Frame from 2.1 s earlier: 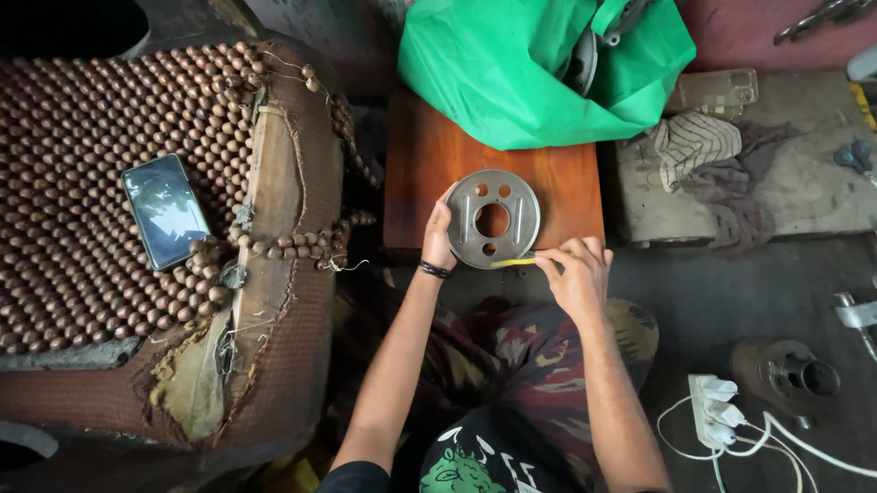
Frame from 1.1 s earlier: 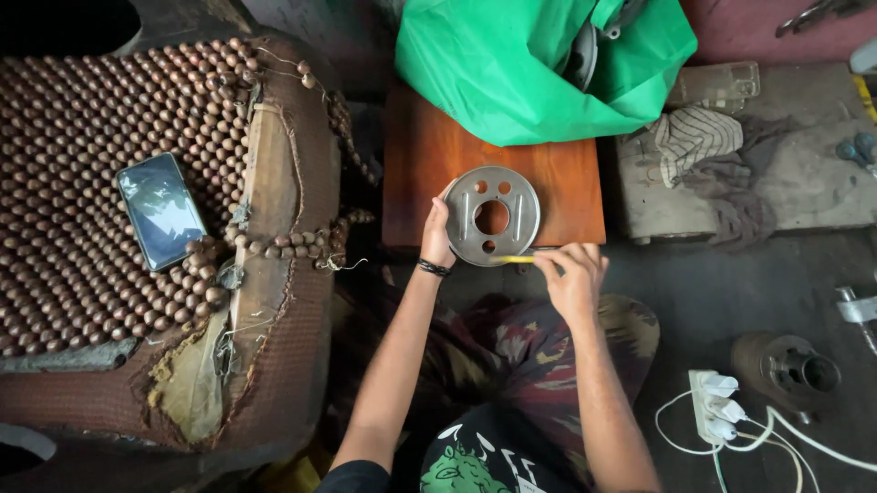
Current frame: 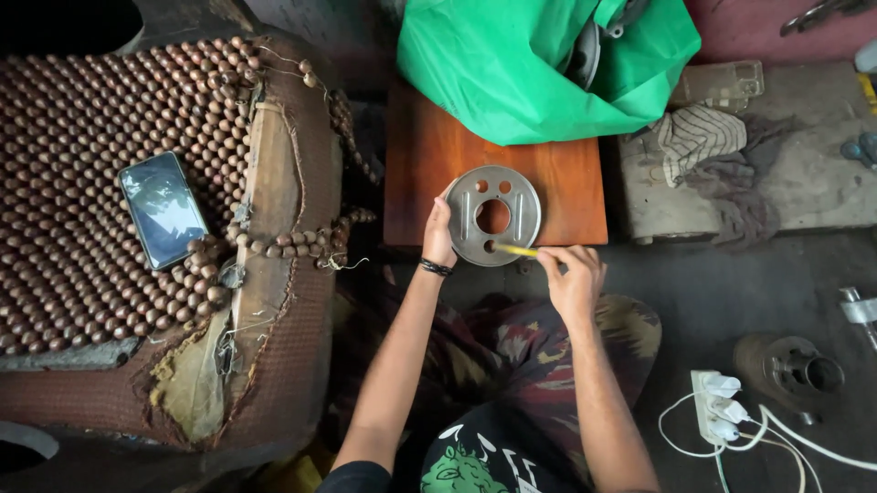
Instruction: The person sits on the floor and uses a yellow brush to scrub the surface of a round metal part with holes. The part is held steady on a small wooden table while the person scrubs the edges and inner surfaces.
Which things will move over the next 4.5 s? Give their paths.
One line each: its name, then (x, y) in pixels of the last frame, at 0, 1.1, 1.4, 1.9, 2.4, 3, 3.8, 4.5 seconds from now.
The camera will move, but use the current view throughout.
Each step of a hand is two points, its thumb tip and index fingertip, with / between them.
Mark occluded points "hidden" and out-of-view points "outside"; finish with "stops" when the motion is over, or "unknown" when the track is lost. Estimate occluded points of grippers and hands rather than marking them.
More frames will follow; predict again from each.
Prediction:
yellow brush: (533, 253) (519, 267) (524, 267) (536, 266) (520, 274) (521, 278) (517, 269) (529, 258)
right hand: (534, 255)/(541, 254) (528, 285)/(521, 270) (530, 285)/(523, 269) (537, 288)/(531, 265) (513, 290)/(504, 274) (507, 288)/(501, 273) (499, 284)/(501, 270) (510, 270)/(515, 258)

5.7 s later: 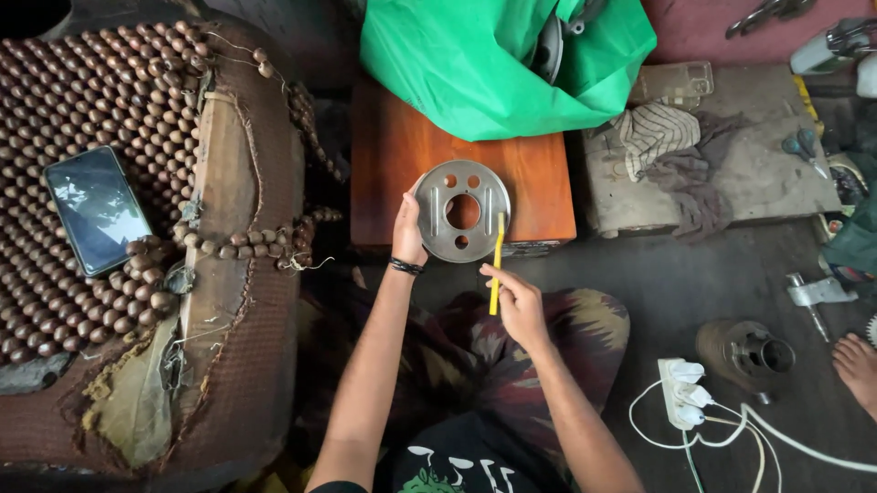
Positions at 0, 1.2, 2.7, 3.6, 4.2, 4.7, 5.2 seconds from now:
left hand: (408, 186)/(423, 174) (406, 187)/(421, 175) (393, 186)/(424, 173) stops
right hand: (501, 287)/(480, 267) (516, 267)/(512, 257) (498, 284)/(493, 271) (508, 280)/(504, 267) (492, 285)/(488, 272) (495, 286)/(491, 272) (516, 276)/(512, 259)

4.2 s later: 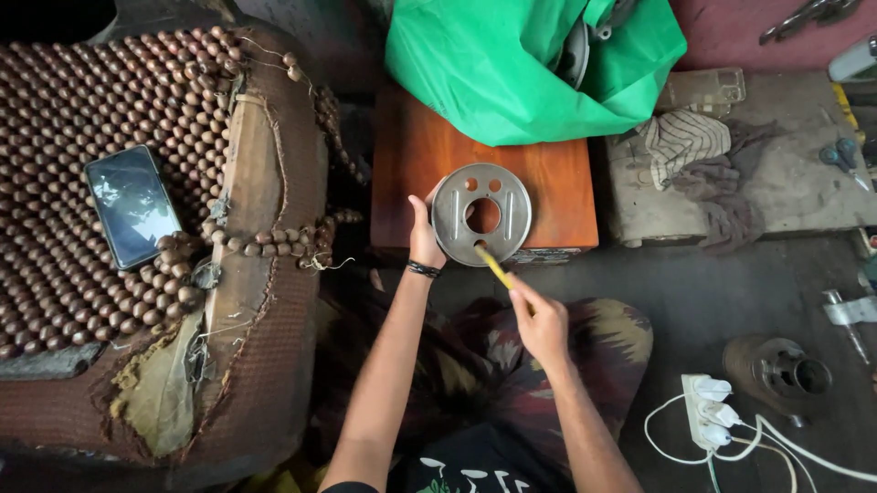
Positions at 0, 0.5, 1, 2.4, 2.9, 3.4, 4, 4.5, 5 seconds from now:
yellow brush: (504, 278) (506, 278) (529, 267) (504, 278) (526, 265) (528, 264) (506, 274) (529, 263) (527, 265)
right hand: (512, 293)/(508, 279) (515, 294)/(511, 279) (536, 285)/(533, 268) (511, 293)/(508, 279) (532, 281)/(528, 267) (534, 281)/(532, 266) (515, 290)/(511, 276) (536, 282)/(533, 267) (535, 281)/(532, 266)

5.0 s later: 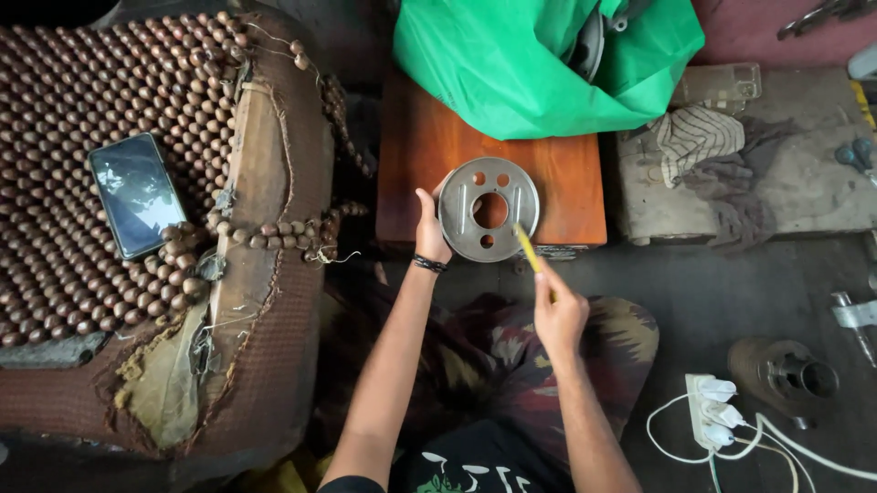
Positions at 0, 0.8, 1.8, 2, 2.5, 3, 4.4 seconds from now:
yellow brush: (533, 260) (526, 266) (527, 263) (500, 278) (530, 264) (532, 264) (506, 276)
right hand: (541, 276)/(538, 262) (534, 283)/(531, 268) (534, 282)/(532, 265) (505, 291)/(503, 277) (537, 282)/(534, 267) (539, 282)/(534, 266) (512, 289)/(508, 276)

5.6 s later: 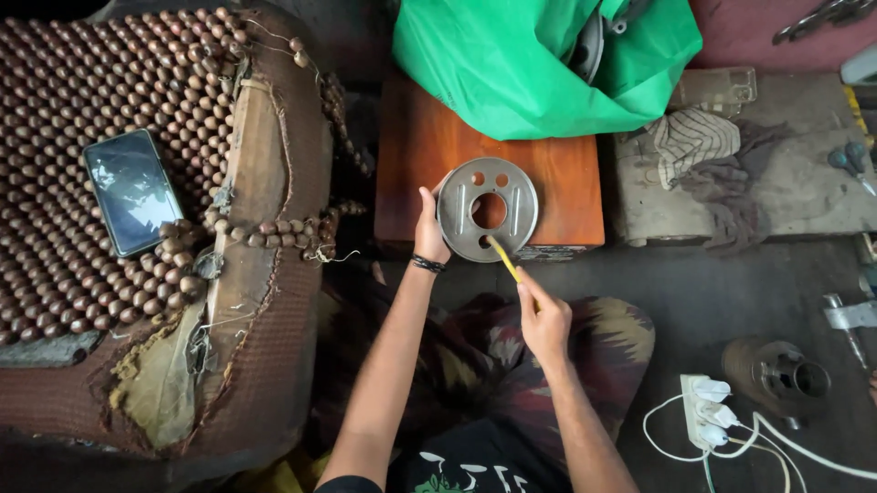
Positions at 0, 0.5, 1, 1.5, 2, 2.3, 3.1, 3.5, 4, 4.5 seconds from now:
yellow brush: (513, 270) (528, 265) (528, 263) (513, 261) (517, 253) (506, 248) (523, 249) (517, 250) stops
left hand: (423, 183)/(452, 171) (434, 183)/(453, 172) (436, 183)/(453, 172) (438, 184)/(450, 171) (446, 189)/(450, 175) (446, 188)/(451, 174) (440, 190)/(447, 175) stops
right hand: (522, 287)/(519, 272) (536, 280)/(534, 265) (535, 280)/(532, 265) (519, 272)/(512, 258) (528, 263)/(520, 251) (517, 259)/(509, 247) (536, 260)/(528, 250) (530, 259)/(521, 249) stops

